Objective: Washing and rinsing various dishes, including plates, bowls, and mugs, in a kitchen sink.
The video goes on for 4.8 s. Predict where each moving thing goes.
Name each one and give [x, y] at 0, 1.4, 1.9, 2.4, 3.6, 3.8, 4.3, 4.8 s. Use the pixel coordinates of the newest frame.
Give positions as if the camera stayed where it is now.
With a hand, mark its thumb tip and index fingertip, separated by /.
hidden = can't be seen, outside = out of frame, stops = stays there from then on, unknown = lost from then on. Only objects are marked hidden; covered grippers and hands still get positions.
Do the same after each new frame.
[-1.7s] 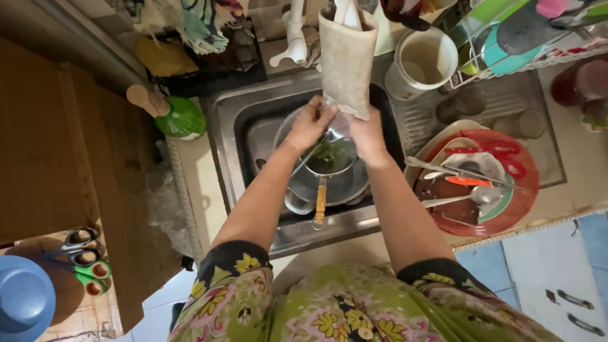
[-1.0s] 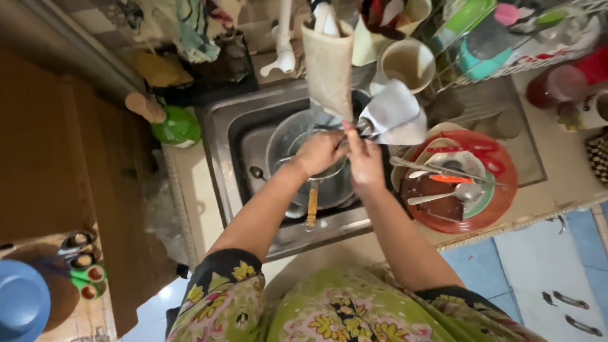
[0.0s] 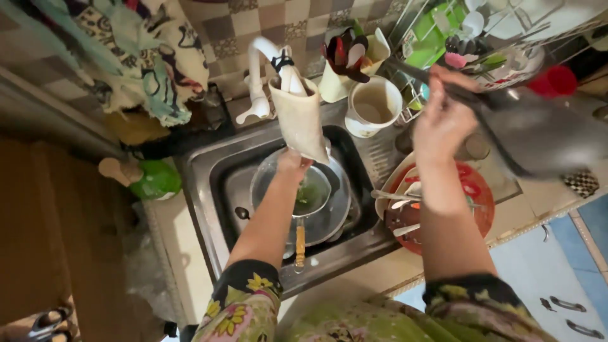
metal spatulas: [508, 119] [392, 23] [393, 36] hidden hidden hidden hidden hidden
small white plastic bucket: [372, 106] [372, 106] [372, 107] [290, 155] [297, 163] [289, 157] stops
red-handled scissors: [467, 182] [467, 182] [467, 182] [467, 182] [467, 182] [467, 182] [443, 173] [436, 173]
left hand: [300, 143]/[302, 143] [342, 101]/[332, 90] [299, 130]/[301, 130] [266, 155]/[273, 157] [278, 166]/[275, 171] [274, 166]/[271, 169] [278, 168]/[276, 170] [278, 171]/[276, 172]
right hand: [436, 78]/[439, 75] [379, 48]/[386, 46] [369, 132]/[367, 130] [292, 152]/[296, 145] [299, 198]/[296, 184] [350, 191]/[347, 174] [431, 170]/[433, 166] [430, 180]/[435, 171]

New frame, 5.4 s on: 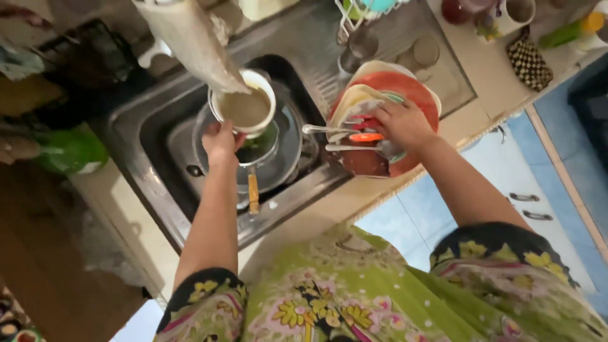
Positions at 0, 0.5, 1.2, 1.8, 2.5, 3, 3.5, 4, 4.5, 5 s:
small white plastic bucket: [242, 103] [240, 109] [221, 103] [241, 94] [286, 49] [316, 31] stops
red-handled scissors: [369, 123] [365, 124] [367, 122] [368, 120] [369, 113] [371, 111] [375, 108] [452, 89] [441, 106] [423, 122]
stack of plates and bowls: [382, 122] [382, 122] [382, 122] [382, 122] [382, 122] [382, 122] [382, 122] [383, 107] [380, 115] [365, 128]
left hand: [231, 121]/[231, 123] [229, 125]/[230, 128] [208, 117]/[209, 121] [217, 100]/[222, 106] [269, 64]/[267, 68] [293, 59]/[292, 60] [336, 141]/[329, 126] [319, 120]/[347, 123] [322, 112]/[344, 110] [313, 129]/[319, 117]
right hand: [378, 132]/[373, 116] [379, 129]/[372, 114] [379, 130]/[373, 114] [380, 129]/[373, 114] [379, 127]/[373, 111] [378, 128]/[373, 111] [387, 123]/[380, 108] [441, 98]/[445, 94] [426, 103]/[420, 112] [403, 129]/[401, 124]

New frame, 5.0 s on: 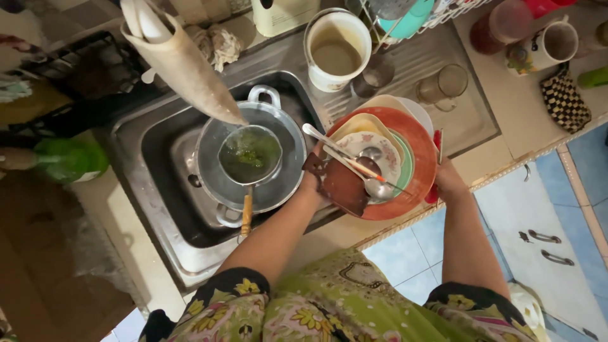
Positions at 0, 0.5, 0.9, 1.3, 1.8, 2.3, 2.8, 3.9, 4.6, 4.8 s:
red-handled scissors: [437, 160] [390, 168] [335, 155] [304, 138] [275, 144] [244, 152] [209, 160] [203, 144] [205, 140] [206, 118]
stack of plates and bowls: [374, 160] [329, 168] [271, 162] [243, 161] [240, 155] [241, 166] [226, 168] [220, 173] stops
orange-handled knife: [374, 176] [374, 176] [374, 176] [374, 176] [374, 176] [374, 176] [200, 172] [191, 154] [191, 151] [198, 140]
bunch of metal spoons and cutlery: [349, 161] [349, 161] [349, 161] [349, 161] [349, 161] [349, 161] [189, 164] [195, 149] [198, 148] [192, 128]
left hand: [322, 151]/[329, 138] [270, 156]/[295, 158] [211, 158]/[238, 153] [186, 165]/[214, 155] [190, 167]/[206, 160] [188, 173]/[198, 162] [174, 191]/[192, 185] [188, 218]/[194, 217] [195, 205]/[197, 201] [160, 192]/[171, 189]
right hand: [416, 160]/[414, 154] [372, 167]/[370, 167] [319, 149]/[320, 143] [288, 142]/[288, 130] [296, 133]/[304, 129] [281, 142]/[285, 135] [222, 173]/[217, 155] [204, 153]/[215, 145] [204, 154]/[211, 144] [189, 131]/[204, 136]

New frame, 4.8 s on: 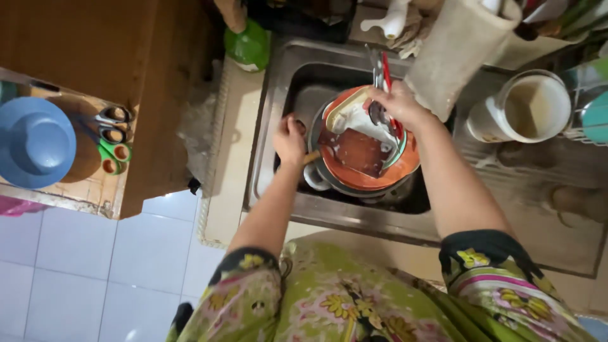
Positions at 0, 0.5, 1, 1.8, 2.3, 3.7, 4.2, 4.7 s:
red-handled scissors: [389, 90] [388, 114] [394, 104] [367, 149] [371, 136] [353, 127] [372, 126] [372, 114]
orange-handled knife: [391, 105] [386, 135] [396, 118] [350, 170] hidden [374, 99] [382, 130] [394, 134]
bunch of metal spoons and cutlery: [378, 90] [384, 57] [399, 32] [391, 95] [373, 122] [362, 124] [382, 112] [382, 105]
left hand: [294, 118]/[300, 121] [299, 142]/[298, 135] [299, 135]/[296, 128] [352, 124]/[367, 141] [359, 143]/[368, 141] [356, 127]/[359, 135] [385, 117]/[383, 121] [388, 115]/[380, 116]
right hand: [368, 90]/[370, 102] [372, 97]/[367, 102] [377, 81]/[375, 86] [353, 158]/[347, 151] [362, 160]/[351, 151] [372, 84]/[363, 86] [387, 121]/[382, 114] [393, 138]/[405, 126]

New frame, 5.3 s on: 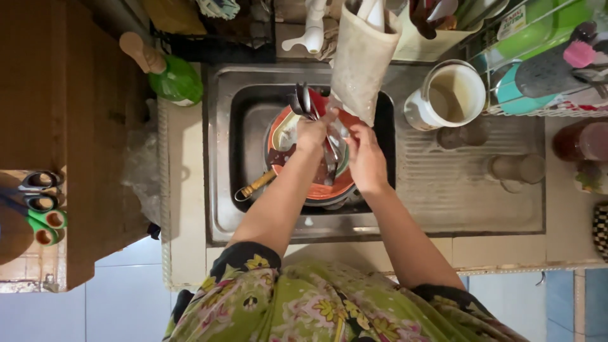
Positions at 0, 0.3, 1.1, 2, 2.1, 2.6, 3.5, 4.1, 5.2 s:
red-handled scissors: [320, 114] [312, 107] [316, 91] [319, 73] [320, 75] [322, 79] [346, 126] [336, 134] [338, 111]
orange-handled knife: [344, 131] [334, 118] [341, 114] [375, 146] [386, 146] [474, 167] [554, 100] outside outside
bunch of metal spoons and cutlery: [310, 116] [306, 115] [310, 103] [314, 87] [315, 87] [316, 84] [328, 136] [327, 129] [319, 127]
left hand: [334, 109]/[330, 110] [321, 108]/[319, 115] [326, 92]/[331, 100] [328, 78]/[332, 84] [330, 83]/[329, 87] [334, 88]/[330, 91] [344, 136]/[338, 143] [342, 131]/[341, 124] [332, 118]/[338, 121]
right hand: [349, 139]/[355, 130] [336, 126]/[339, 119] [343, 111]/[346, 100] [384, 153]/[380, 148] [393, 166]/[387, 147] [497, 178]/[496, 166] outside [326, 99]/[321, 101] [335, 126]/[333, 118]

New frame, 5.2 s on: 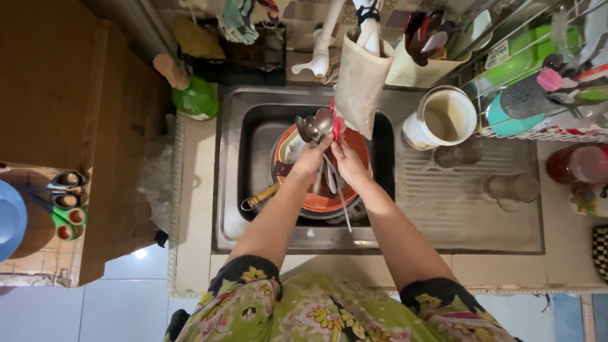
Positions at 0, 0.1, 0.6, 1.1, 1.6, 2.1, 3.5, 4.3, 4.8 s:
red-handled scissors: [336, 128] [333, 124] [326, 119] [329, 128] [332, 140] [337, 142] [319, 123] [323, 137] [328, 138]
bunch of metal spoons and cutlery: [318, 143] [317, 142] [317, 138] [322, 146] [325, 154] [332, 157] [316, 142] [313, 154] [319, 155]
left hand: [330, 134]/[336, 138] [328, 133]/[334, 135] [329, 125]/[334, 130] [330, 131]/[336, 130] [329, 138]/[341, 145] [331, 138]/[339, 144] [325, 136]/[331, 136] [318, 136]/[326, 149] [323, 144]/[330, 149]
right hand: [333, 143]/[331, 135] [332, 140]/[329, 134] [367, 162]/[369, 161] [359, 174]/[358, 170] [351, 191]/[349, 188] [354, 194]/[348, 192] [333, 151]/[332, 139] [327, 126]/[317, 117] [325, 135]/[321, 121]

